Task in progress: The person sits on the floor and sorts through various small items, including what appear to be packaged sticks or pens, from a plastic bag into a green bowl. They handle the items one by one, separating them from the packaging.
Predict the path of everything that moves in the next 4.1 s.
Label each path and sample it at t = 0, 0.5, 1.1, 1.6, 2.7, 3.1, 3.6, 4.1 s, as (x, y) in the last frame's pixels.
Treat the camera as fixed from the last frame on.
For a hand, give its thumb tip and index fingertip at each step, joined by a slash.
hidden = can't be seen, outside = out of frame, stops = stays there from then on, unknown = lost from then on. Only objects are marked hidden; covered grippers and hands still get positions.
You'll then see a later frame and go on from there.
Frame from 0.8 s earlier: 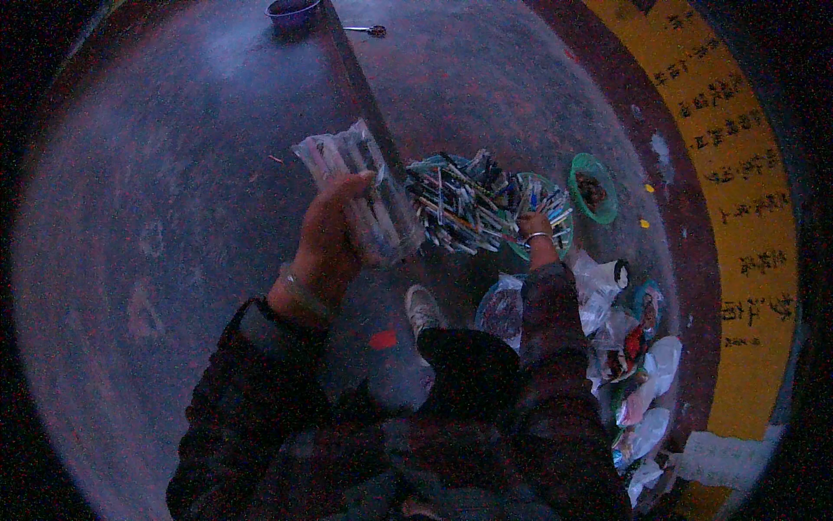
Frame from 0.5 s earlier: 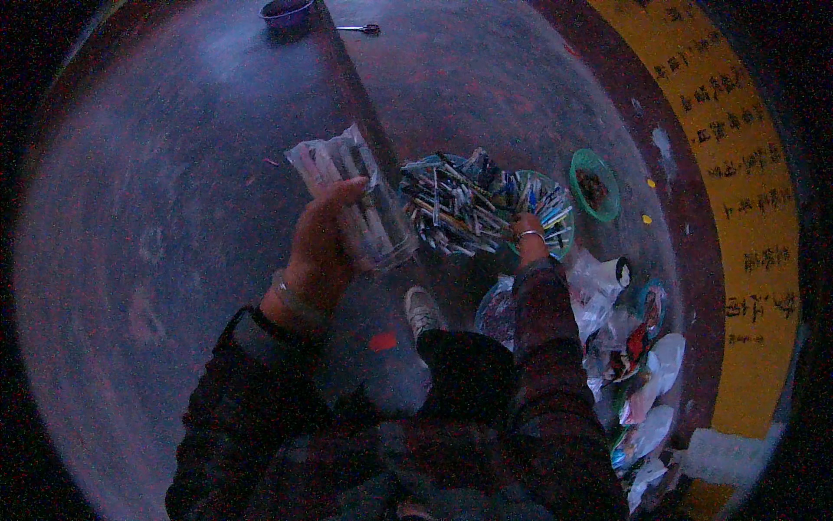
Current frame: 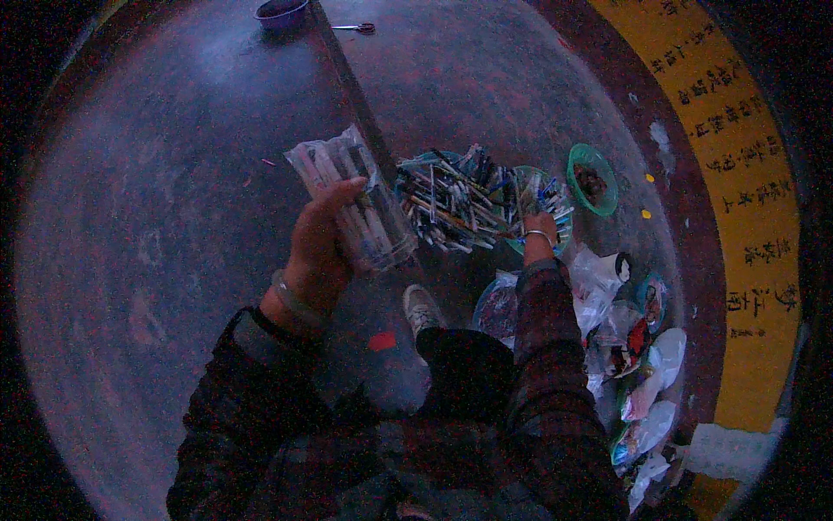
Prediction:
clear plastic bag: (354, 199) (350, 201) (356, 198) (406, 214) (544, 247) (548, 211) (545, 219) (541, 216)
bunch of white pens: (354, 202) (353, 205) (359, 204) (402, 211) (572, 275) (569, 215) (572, 223) (555, 217)
left hand: (355, 181)/(368, 177) (342, 183)/(361, 177) (348, 179)/(367, 178) (402, 187)/(422, 199) (453, 285)/(467, 276) (451, 252)/(459, 258) stops
right hand: (524, 215)/(535, 218) (511, 211)/(510, 203) (513, 211)/(503, 197) (480, 180)/(458, 184) (584, 245)/(575, 237) (571, 220)/(566, 216) (595, 218)/(584, 217) (572, 217)/(568, 222)

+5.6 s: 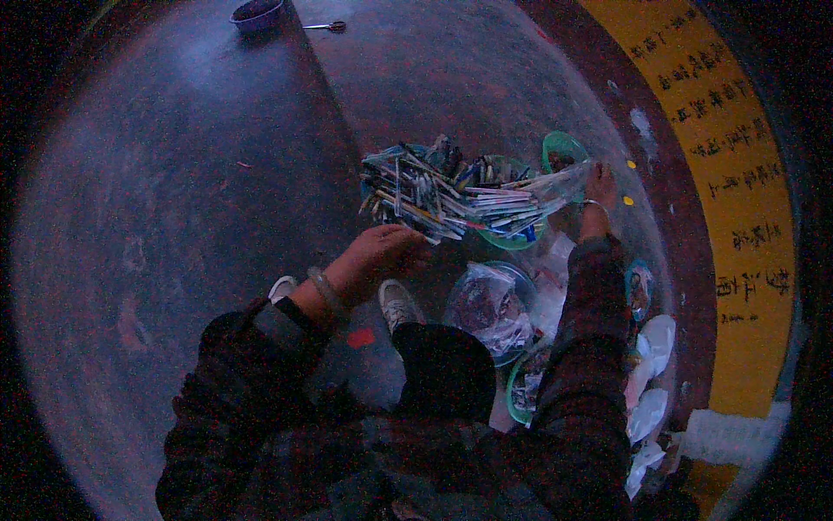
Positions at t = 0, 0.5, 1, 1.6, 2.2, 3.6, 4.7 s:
clear plastic bag: (547, 191) (546, 177) (546, 163) (537, 182) (404, 219) (358, 176) (343, 159)
left hand: (411, 231)/(423, 239) (404, 231)/(415, 241) (404, 235)/(415, 244) (401, 224)/(407, 236) (395, 200)/(398, 185) (330, 167)/(338, 164) (315, 150)/(327, 153)
right hand: (593, 168)/(599, 163) (578, 144)/(582, 143) (577, 146)/(583, 146) (560, 163)/(568, 157) (423, 186)/(417, 181) (465, 219)/(468, 210) (455, 181)/(458, 163)

